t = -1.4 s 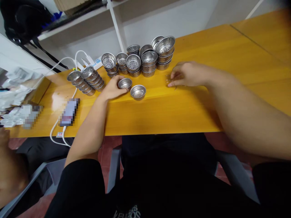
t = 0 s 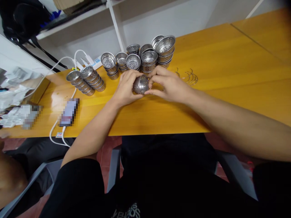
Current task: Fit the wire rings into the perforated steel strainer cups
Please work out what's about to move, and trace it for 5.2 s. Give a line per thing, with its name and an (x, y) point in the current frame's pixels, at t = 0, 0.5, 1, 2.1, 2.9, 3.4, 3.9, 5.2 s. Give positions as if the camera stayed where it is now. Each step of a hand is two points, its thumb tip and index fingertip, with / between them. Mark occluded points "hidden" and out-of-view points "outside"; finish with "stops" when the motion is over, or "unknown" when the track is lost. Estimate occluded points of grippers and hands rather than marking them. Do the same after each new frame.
perforated steel strainer cup: (141, 85) (122, 75) (127, 81) (132, 83) stops
perforated steel strainer cup: (108, 60) (108, 60) (108, 60) (108, 60) (108, 60) (110, 58) (124, 55) (151, 78)
left hand: (149, 98)/(143, 76) (131, 86)/(124, 69) (131, 91)/(127, 75) (134, 94)/(131, 76) (123, 78)/(118, 69) (115, 70)/(114, 70) (128, 71)/(123, 71) (157, 88)/(152, 71)
right hand: (143, 96)/(146, 89) (157, 84)/(162, 79) (161, 85)/(166, 81) (146, 87)/(142, 68) (148, 87)/(142, 75) (152, 83)/(147, 73) (148, 85)/(142, 70) (153, 90)/(152, 79)

